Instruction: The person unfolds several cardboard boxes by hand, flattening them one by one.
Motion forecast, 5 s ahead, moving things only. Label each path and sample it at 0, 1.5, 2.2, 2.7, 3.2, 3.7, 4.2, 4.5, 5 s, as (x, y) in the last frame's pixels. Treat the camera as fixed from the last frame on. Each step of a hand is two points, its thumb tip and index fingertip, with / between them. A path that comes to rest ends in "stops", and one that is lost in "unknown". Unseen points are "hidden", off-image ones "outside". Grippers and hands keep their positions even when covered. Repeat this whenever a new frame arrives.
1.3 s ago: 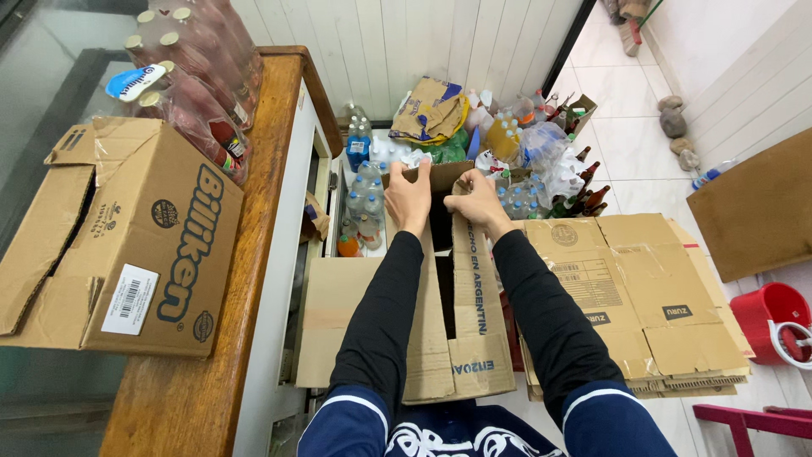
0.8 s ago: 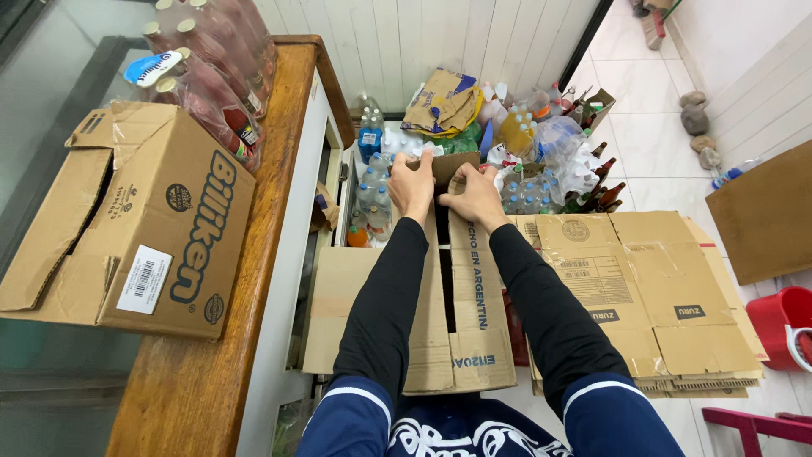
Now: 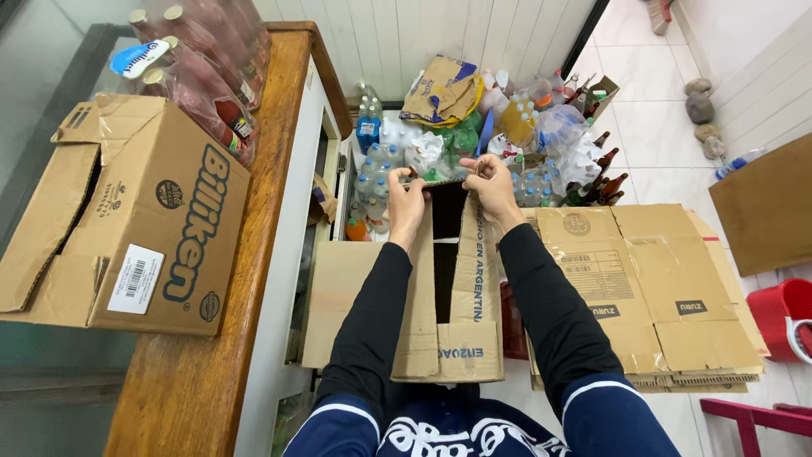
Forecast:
Ace cardboard box: (447, 279) (445, 291) (444, 275) (430, 190) (408, 246) (415, 255) (411, 254) (413, 248) (415, 247)
piece of clear packing tape: hidden hidden hidden (430, 79) (371, 224) (390, 367) (385, 366) (396, 348) (412, 308)
left hand: (419, 180)/(409, 172) (419, 244)/(394, 219) (393, 230)/(390, 231) (319, 220)/(361, 229) (357, 264)/(370, 257) (364, 297)/(371, 284) (357, 313)/(364, 298) (387, 348)/(409, 323) (397, 314)/(402, 309)
right hand: (464, 182)/(475, 168) (446, 182)/(461, 173) (521, 214)/(498, 220) (529, 199)/(476, 195) (437, 323)/(456, 261) (453, 350)/(464, 301) (468, 352)/(463, 322) (469, 340)/(471, 315) (485, 331)/(493, 311)

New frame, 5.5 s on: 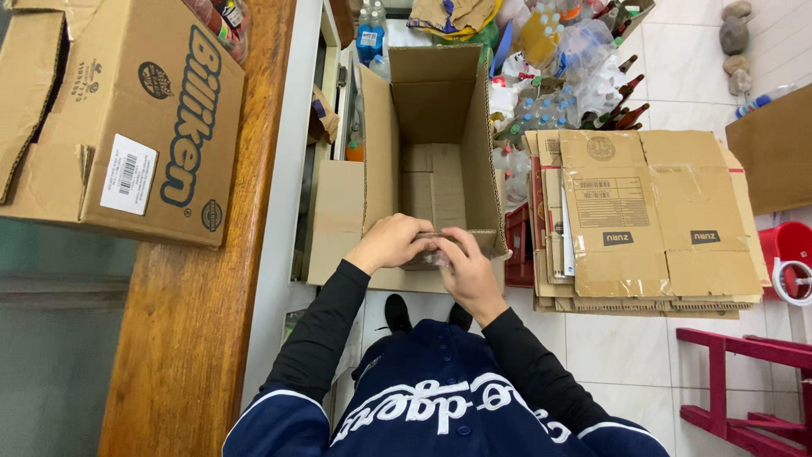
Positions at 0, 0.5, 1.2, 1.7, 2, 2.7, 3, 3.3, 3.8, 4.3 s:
piece of clear packing tape: (434, 250) (476, 270) (532, 277) (555, 279) (610, 223) (483, 182) (478, 182) (472, 193) hidden hidden
left hand: (430, 243)/(430, 240) (428, 235)/(425, 234) (442, 243)/(459, 210) (487, 258)/(490, 242) (515, 273)/(523, 233) (459, 175)/(470, 149) (475, 179)/(477, 188) (475, 179)/(461, 208) (465, 172)/(472, 210) (427, 169)/(424, 190)
right hand: (440, 257)/(433, 236) (489, 286)/(481, 291) (551, 283)/(537, 237) (570, 264)/(574, 279) (629, 237)/(643, 227) (478, 211)/(473, 200) (478, 204)/(490, 198) (464, 207)/(460, 196) (473, 194)/(470, 203) (436, 217)/(434, 177)

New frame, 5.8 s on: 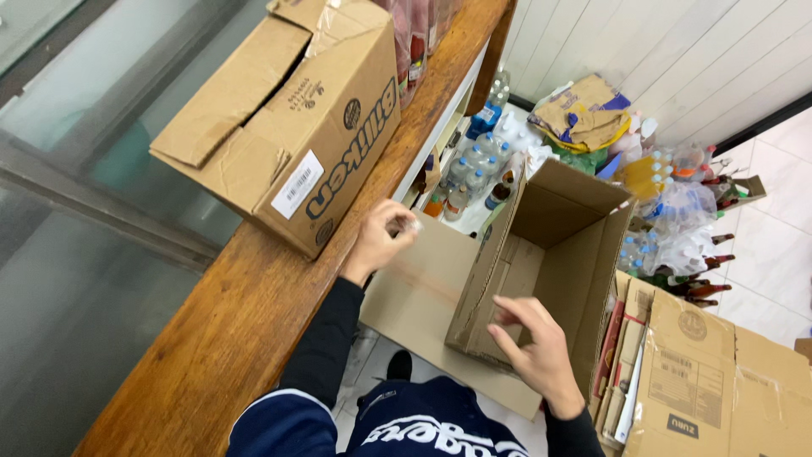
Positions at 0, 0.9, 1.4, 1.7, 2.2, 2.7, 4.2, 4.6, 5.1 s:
Ace cardboard box: (543, 273) (543, 273) (543, 273) (558, 276) (561, 298) (558, 289) (544, 313) (534, 313) (526, 314)
piece of clear packing tape: (406, 226) (404, 143) (401, 150) stops
left hand: (419, 234)/(420, 222) (407, 160)/(413, 155) (491, 261)/(488, 242) (513, 324)/(500, 261) (487, 331)/(494, 286) (505, 354)/(512, 294) (566, 268)/(543, 282) (581, 179)/(549, 182) (563, 199)/(542, 203)
right hand: (489, 329)/(489, 303) (526, 339)/(528, 317) (576, 342)/(578, 332) (547, 377)/(572, 369) (524, 416)/(551, 418) (518, 353)/(530, 346) (556, 252)/(584, 231) (554, 255)/(580, 240) (558, 256)/(575, 244)

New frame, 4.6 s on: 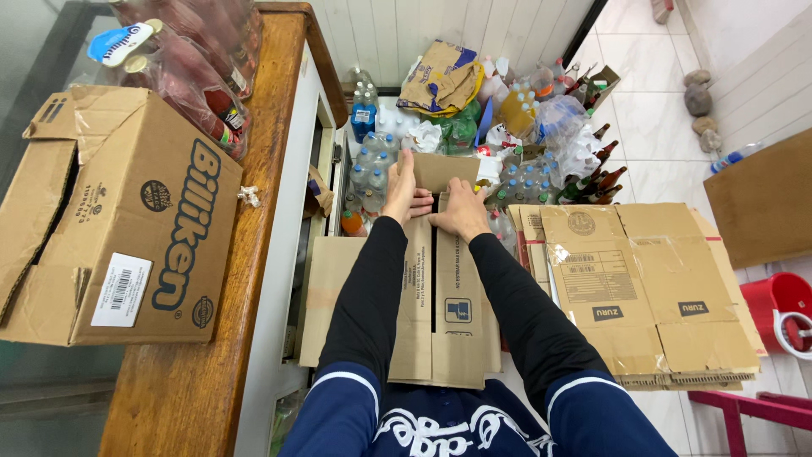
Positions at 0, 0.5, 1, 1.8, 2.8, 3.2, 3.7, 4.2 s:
Ace cardboard box: (438, 279) (436, 283) (441, 294) (440, 300) (434, 295) (407, 276) (388, 261) (405, 258)
left hand: (405, 148)/(393, 161) (414, 169)/(405, 180) (408, 197)/(398, 182) (407, 235)/(437, 218) (415, 278)/(388, 242) (385, 349)/(332, 306) (318, 287)/(288, 263) (292, 312)/(291, 278)
right hand: (433, 220)/(448, 196) (436, 219)/(448, 202) (445, 225)/(451, 206) (446, 224)/(452, 203) (420, 228)/(427, 195) (436, 202)/(453, 199) (463, 244)/(470, 255) (512, 257)/(498, 238)

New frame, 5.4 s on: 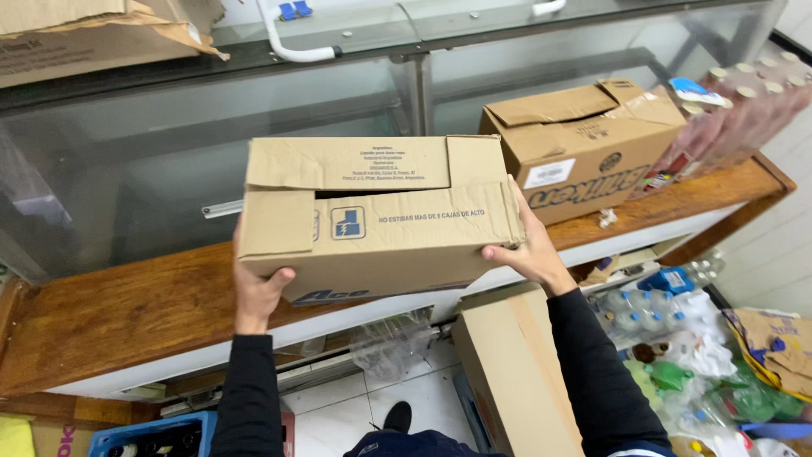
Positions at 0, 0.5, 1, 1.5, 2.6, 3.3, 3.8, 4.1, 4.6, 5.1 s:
Ace cardboard box: (378, 216) (395, 183) (405, 177) (404, 174) (491, 194) stops
left hand: (302, 268)/(250, 212) (349, 262)/(312, 227) (363, 267)/(329, 231) (365, 275)/(333, 241) (518, 401)/(529, 367) outside outside outside outside (662, 436)/(667, 414)
right hand: (478, 255)/(510, 172) (463, 223)/(480, 206) (470, 232)/(487, 225) (484, 290)/(497, 277) outside outside outside outside outside outside

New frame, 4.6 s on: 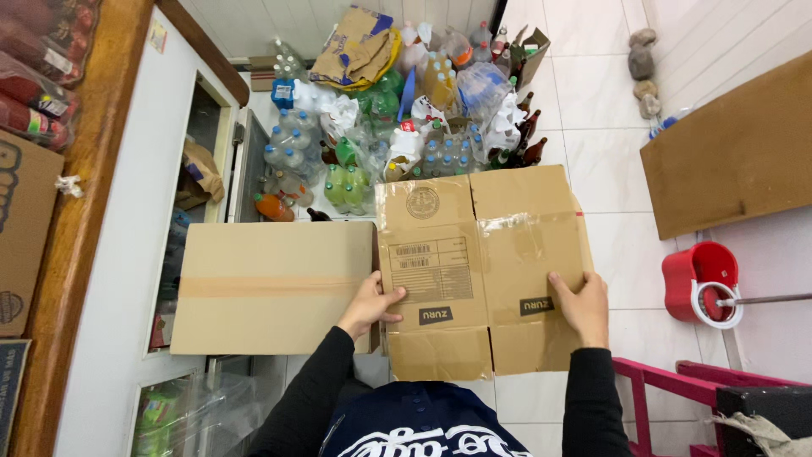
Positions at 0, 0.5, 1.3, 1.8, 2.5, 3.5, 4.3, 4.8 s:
small Zuru cardboard box: (482, 272) (309, 236) (225, 289) (202, 297) (205, 304) (239, 298) stops
left hand: (407, 288)/(396, 280) (243, 289)/(241, 266) (184, 354)/(162, 316) (114, 355)/(152, 300) (141, 295)/(162, 288) (211, 346)/(217, 275) (237, 341)/(244, 290) (194, 238)/(184, 227)
right hand: (545, 275)/(578, 275) (400, 275)/(439, 253) (279, 296)/(294, 264) (257, 352)/(254, 293) (246, 359)/(262, 364) (251, 289)/(286, 263) (255, 289)/(262, 252) (250, 291)/(267, 267)

